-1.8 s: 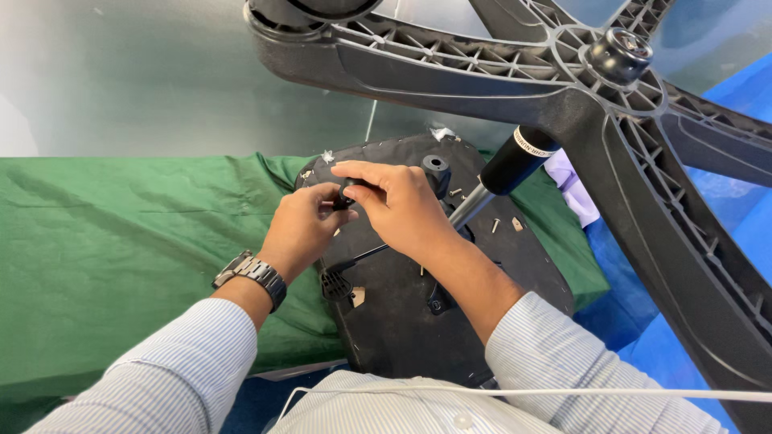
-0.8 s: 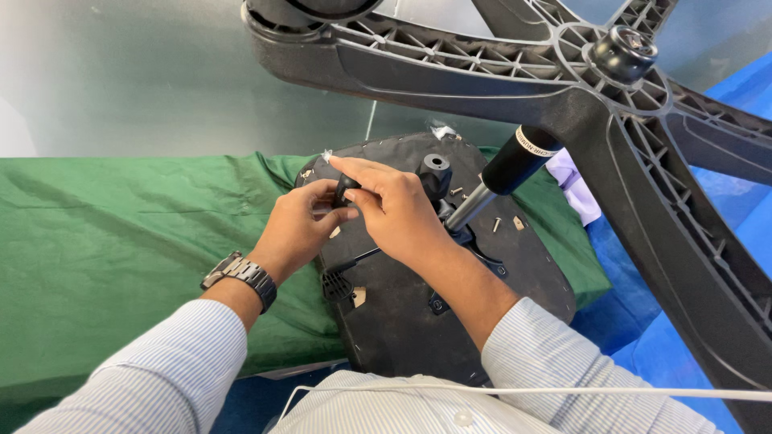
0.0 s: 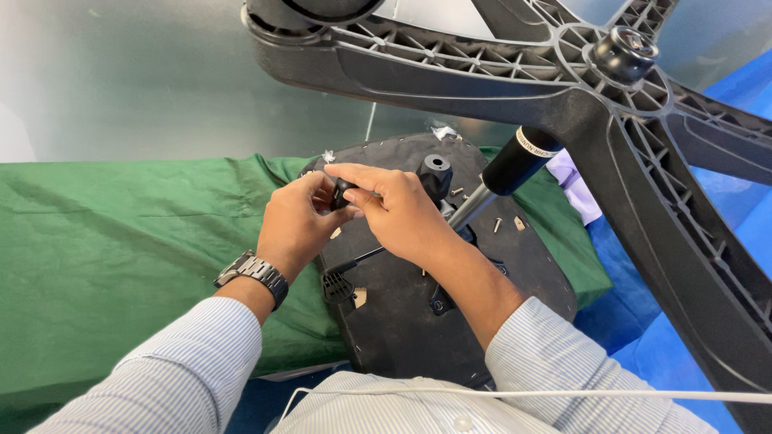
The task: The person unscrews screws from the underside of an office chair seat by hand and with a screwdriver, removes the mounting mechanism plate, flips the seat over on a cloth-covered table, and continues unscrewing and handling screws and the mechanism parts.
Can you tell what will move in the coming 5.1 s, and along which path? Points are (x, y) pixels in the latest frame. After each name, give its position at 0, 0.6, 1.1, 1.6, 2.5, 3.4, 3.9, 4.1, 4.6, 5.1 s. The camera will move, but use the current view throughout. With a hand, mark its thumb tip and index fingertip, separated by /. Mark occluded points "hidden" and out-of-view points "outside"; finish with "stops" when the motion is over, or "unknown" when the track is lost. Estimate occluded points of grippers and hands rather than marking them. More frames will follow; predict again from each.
left hand: (356, 212)/(337, 198) (358, 209)/(343, 197) (354, 210)/(345, 204) (357, 210)/(339, 200) (355, 214)/(343, 197) (360, 211)/(340, 199) (341, 225)/(336, 211) (338, 222)/(332, 220) (340, 224)/(331, 218) (335, 229)/(326, 221)
right hand: (350, 198)/(332, 168) (342, 185)/(332, 165) (352, 189)/(329, 159) (340, 188)/(337, 163) (357, 194)/(342, 164) (351, 188)/(343, 155) (358, 182)/(339, 151) (344, 184)/(334, 161) (356, 179)/(339, 138) (352, 184)/(338, 148)

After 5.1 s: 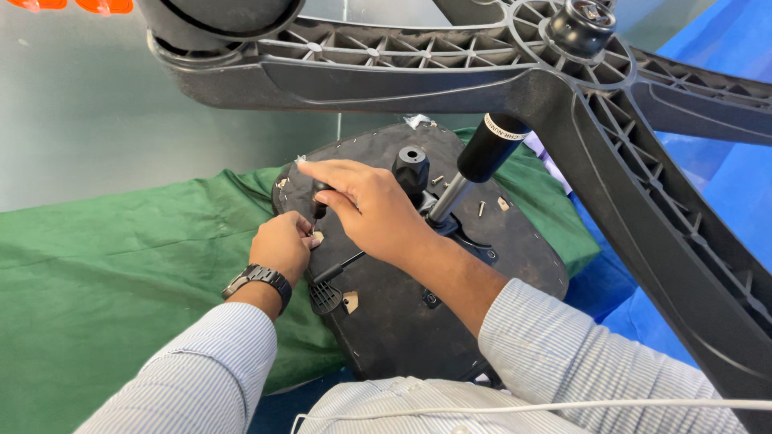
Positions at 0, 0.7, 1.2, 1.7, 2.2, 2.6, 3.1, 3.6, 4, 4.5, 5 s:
right hand: (322, 196)/(300, 162) (319, 199)/(294, 167) (319, 201)/(295, 159) (313, 205)/(289, 176) (313, 208)/(294, 178) (306, 207)/(295, 171) (305, 203)/(295, 167) (310, 201)/(287, 170) (313, 205)/(288, 173) (308, 206)/(292, 182) (304, 217)/(285, 189)

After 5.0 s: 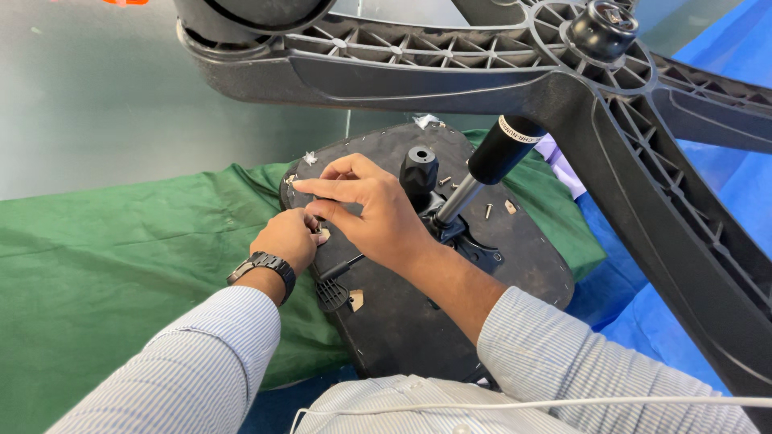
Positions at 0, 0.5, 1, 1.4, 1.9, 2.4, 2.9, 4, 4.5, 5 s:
right hand: (313, 211)/(296, 182) (322, 204)/(309, 172) (311, 210)/(301, 175) (325, 200)/(303, 163) (329, 196)/(310, 162) (331, 194)/(311, 159) (320, 202)/(305, 174) stops

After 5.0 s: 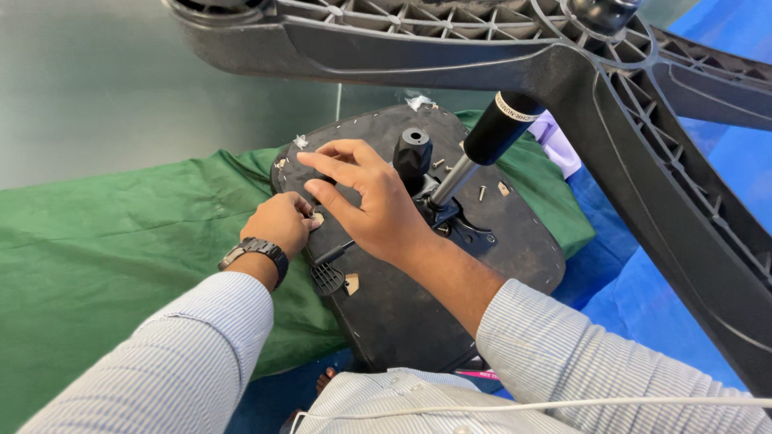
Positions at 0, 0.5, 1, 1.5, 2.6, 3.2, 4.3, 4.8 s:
right hand: (314, 186)/(302, 155) (325, 172)/(304, 140) (327, 181)/(300, 143) (331, 184)/(307, 147) (325, 180)/(312, 154) (327, 177)/(315, 153) (317, 178)/(309, 149) (326, 165)/(308, 133)

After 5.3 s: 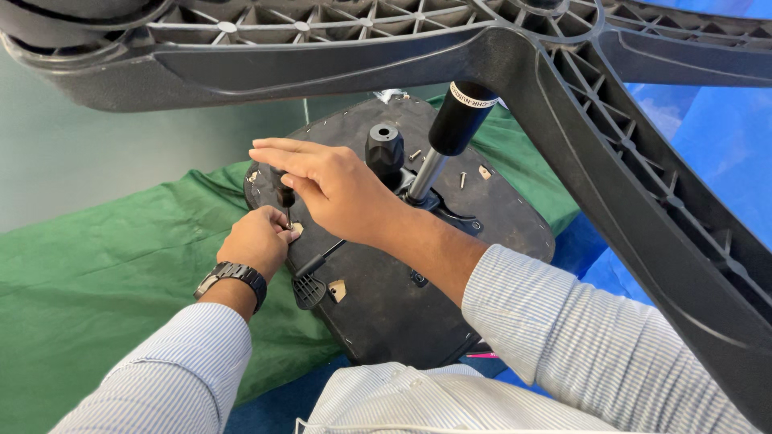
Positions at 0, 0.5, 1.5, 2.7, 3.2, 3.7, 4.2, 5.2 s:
left hand: (298, 233)/(284, 230) (297, 232)/(285, 230) (294, 235)/(289, 231) (302, 199)/(297, 186) (308, 193)/(277, 195) (288, 201)/(280, 168) (307, 201)/(279, 191) (295, 200)/(281, 183)
right hand: (284, 177)/(251, 150) (280, 184)/(243, 165) (279, 188)/(260, 165) (283, 186)/(250, 158) (275, 196)/(259, 179) (282, 190)/(254, 170) (281, 186)/(259, 157) (274, 197)/(242, 176)

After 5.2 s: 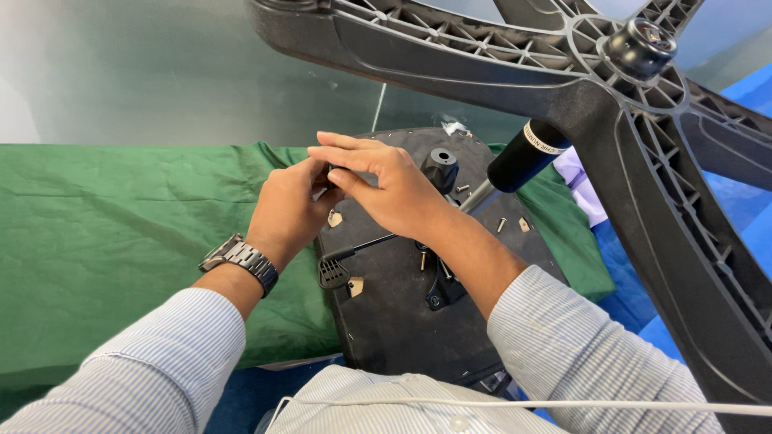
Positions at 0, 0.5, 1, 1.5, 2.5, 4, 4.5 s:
left hand: (344, 187)/(336, 168) (352, 191)/(345, 166) (352, 196)/(332, 180) (357, 193)/(343, 159) (350, 191)/(342, 169) (351, 185)/(345, 178) (361, 193)/(339, 176)
right hand: (333, 176)/(311, 150) (343, 169)/(327, 142) (348, 173)/(332, 142) (336, 173)/(321, 145) (340, 166)/(317, 135) (348, 154)/(325, 131) (345, 168)/(332, 141)

